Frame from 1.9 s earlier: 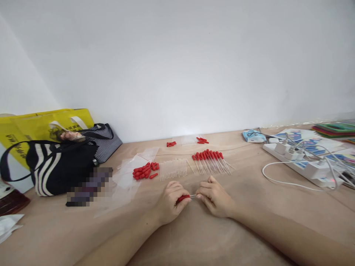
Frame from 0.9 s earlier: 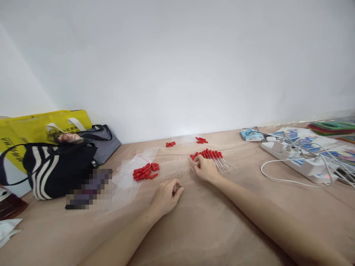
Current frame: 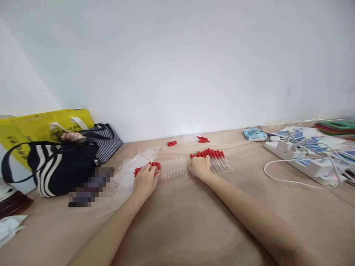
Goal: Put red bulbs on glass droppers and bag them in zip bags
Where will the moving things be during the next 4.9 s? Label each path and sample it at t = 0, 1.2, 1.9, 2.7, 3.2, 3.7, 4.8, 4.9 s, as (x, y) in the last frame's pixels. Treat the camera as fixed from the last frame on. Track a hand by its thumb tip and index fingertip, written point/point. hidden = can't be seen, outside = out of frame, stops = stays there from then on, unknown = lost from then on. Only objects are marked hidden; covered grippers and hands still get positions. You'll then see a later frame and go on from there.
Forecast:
red rubber bulb: (155, 166) (183, 182) (182, 184) (182, 184) (182, 189) (184, 187) (192, 157) (190, 158)
clear glass dropper tube: (189, 166) (194, 182) (194, 185) (194, 184) (195, 187) (195, 186) (196, 165) (195, 165)
left hand: (158, 174)/(157, 173) (183, 183)/(187, 182) (185, 186)/(186, 186) (186, 185)/(187, 182) (189, 190)/(188, 192) (187, 188)/(190, 190) (180, 186)/(180, 184) (175, 180)/(174, 179)
right hand: (192, 163)/(194, 166) (202, 184)/(196, 183) (198, 188)/(195, 191) (198, 185)/(194, 186) (198, 187)/(193, 190) (196, 187)/(194, 187) (194, 161)/(197, 162) (193, 161)/(197, 161)

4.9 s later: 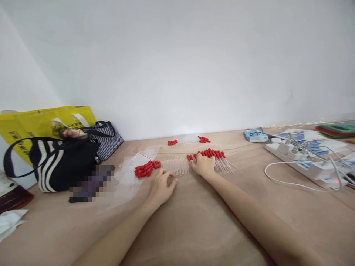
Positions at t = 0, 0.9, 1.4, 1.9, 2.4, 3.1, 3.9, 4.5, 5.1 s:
red rubber bulb: hidden hidden (164, 169) (177, 183) (180, 182) (180, 182) (179, 188) (180, 191) (185, 171)
clear glass dropper tube: hidden (187, 163) (203, 173) (198, 174) (192, 182) (192, 183) (191, 185) (191, 188) (194, 176)
left hand: (175, 179)/(174, 178) (156, 158)/(151, 162) (165, 163)/(163, 168) (178, 188)/(181, 181) (181, 184)/(183, 185) (181, 183)/(186, 178) (184, 188)/(186, 192) (187, 191)/(189, 196) (180, 188)/(176, 167)
right hand: (193, 160)/(197, 161) (189, 162)/(192, 165) (206, 176)/(209, 180) (204, 178)/(198, 177) (199, 184)/(194, 185) (198, 186)/(194, 186) (198, 185)/(194, 189) (193, 189)/(192, 193) (198, 181)/(194, 179)

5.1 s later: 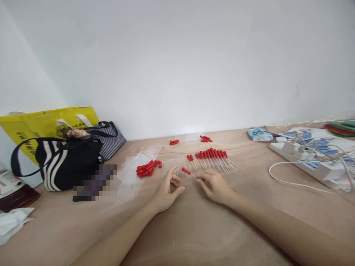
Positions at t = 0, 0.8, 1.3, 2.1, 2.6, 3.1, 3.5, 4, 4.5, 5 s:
red rubber bulb: (186, 171) (193, 157) stops
clear glass dropper tube: (195, 176) (196, 164) hidden hidden hidden hidden hidden hidden hidden hidden
red rubber bulb: hidden hidden hidden (164, 164) (179, 188) (182, 183) (182, 182) (181, 185) (183, 189) (183, 189)
clear glass dropper tube: hidden hidden (188, 165) (195, 169) (203, 182) (202, 181) (194, 182) (193, 185) (194, 188) (193, 188)
left hand: (182, 188)/(178, 167) (183, 192)/(185, 178) (170, 176)/(169, 178) (163, 168)/(161, 168) (179, 193)/(179, 186) (182, 184)/(184, 185) (184, 183)/(188, 185) (185, 185)/(187, 187) (188, 190)/(189, 193) (188, 189)/(189, 193)
right hand: (200, 181)/(195, 179) (194, 161)/(194, 163) (189, 164)/(192, 166) (197, 171)/(200, 173) (208, 186)/(211, 183) (205, 180)/(206, 183) (199, 183)/(199, 185) (196, 185)/(197, 188) (197, 187)/(198, 192) (193, 185)/(194, 192)

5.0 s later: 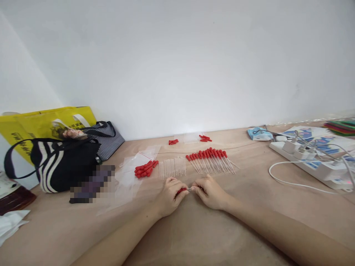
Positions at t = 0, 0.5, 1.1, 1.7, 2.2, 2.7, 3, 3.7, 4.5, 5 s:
red rubber bulb: (182, 191) (194, 162) (199, 154) hidden hidden hidden hidden hidden hidden hidden
clear glass dropper tube: (192, 189) (200, 171) (202, 162) hidden hidden hidden hidden hidden hidden hidden
red rubber bulb: hidden hidden hidden hidden (140, 168) (186, 186) (186, 186) (184, 181) (183, 191) (184, 193)
clear glass dropper tube: hidden hidden hidden (184, 163) (187, 163) (206, 174) (201, 179) (196, 183) (196, 189) (195, 193)
left hand: (187, 191)/(188, 194) (178, 180)/(173, 173) (182, 188)/(181, 181) (163, 170)/(162, 172) (144, 164)/(142, 166) (182, 186)/(181, 188) (189, 191)/(190, 185) (187, 183)/(189, 185) (190, 190)/(190, 195) (191, 193)/(190, 196)
right hand: (193, 186)/(193, 193) (203, 172)/(200, 171) (201, 160)/(202, 158) (185, 163)/(189, 165) (188, 162)/(191, 166) (211, 178)/(207, 177) (206, 183)/(201, 182) (201, 187)/(197, 187) (201, 187)/(197, 190) (195, 192)/(195, 196)

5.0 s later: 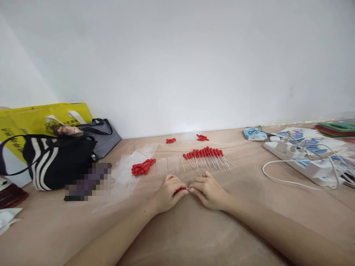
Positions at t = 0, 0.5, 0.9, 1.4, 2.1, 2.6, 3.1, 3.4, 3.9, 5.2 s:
red rubber bulb: (180, 190) (201, 160) (198, 154) hidden hidden hidden hidden hidden hidden hidden
clear glass dropper tube: (191, 190) (205, 167) (200, 161) hidden hidden hidden hidden hidden hidden hidden
red rubber bulb: hidden hidden hidden hidden (142, 167) (145, 168) (179, 185) (179, 183) (180, 180) (179, 184)
clear glass dropper tube: hidden hidden hidden (185, 164) (191, 165) (198, 172) (195, 181) (194, 181) (192, 180) (192, 185)
left hand: (187, 190)/(187, 193) (179, 183)/(180, 175) (180, 184)/(182, 182) (180, 183)/(181, 183) (146, 164)/(145, 166) (150, 166)/(146, 168) (179, 186)/(178, 185) (181, 185)/(182, 186) (181, 182)/(184, 182) (185, 186)/(185, 189)
right hand: (192, 189)/(191, 193) (203, 164)/(202, 163) (199, 159)/(199, 158) (186, 162)/(189, 164) (193, 166)/(195, 168) (205, 175)/(207, 178) (203, 183)/(205, 184) (197, 183)/(201, 183) (196, 180)/(197, 182) (192, 185)/(192, 188)

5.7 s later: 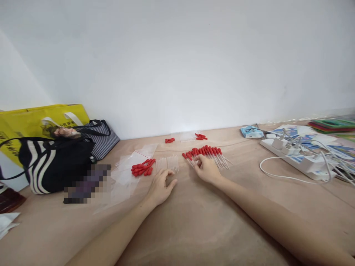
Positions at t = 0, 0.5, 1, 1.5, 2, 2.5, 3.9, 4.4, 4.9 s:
red rubber bulb: hidden hidden (149, 170) (167, 170) (178, 182) (177, 179) (179, 187) (179, 185) (187, 156)
clear glass dropper tube: hidden hidden hidden (176, 161) (195, 170) (193, 176) (190, 186) (190, 184) (192, 163)
left hand: (175, 180)/(174, 176) (173, 179)/(173, 180) (151, 172)/(147, 171) (164, 173)/(161, 175) (177, 184)/(180, 181) (180, 180)/(180, 182) (184, 187)/(185, 191) (185, 186)/(185, 189) (169, 178)/(167, 174)
right hand: (196, 166)/(195, 162) (192, 158)/(192, 157) (178, 163)/(181, 165) (176, 163)/(179, 164) (202, 175)/(197, 172) (199, 180)/(196, 181) (193, 186)/(193, 190) (192, 185)/(192, 189) (194, 163)/(190, 159)

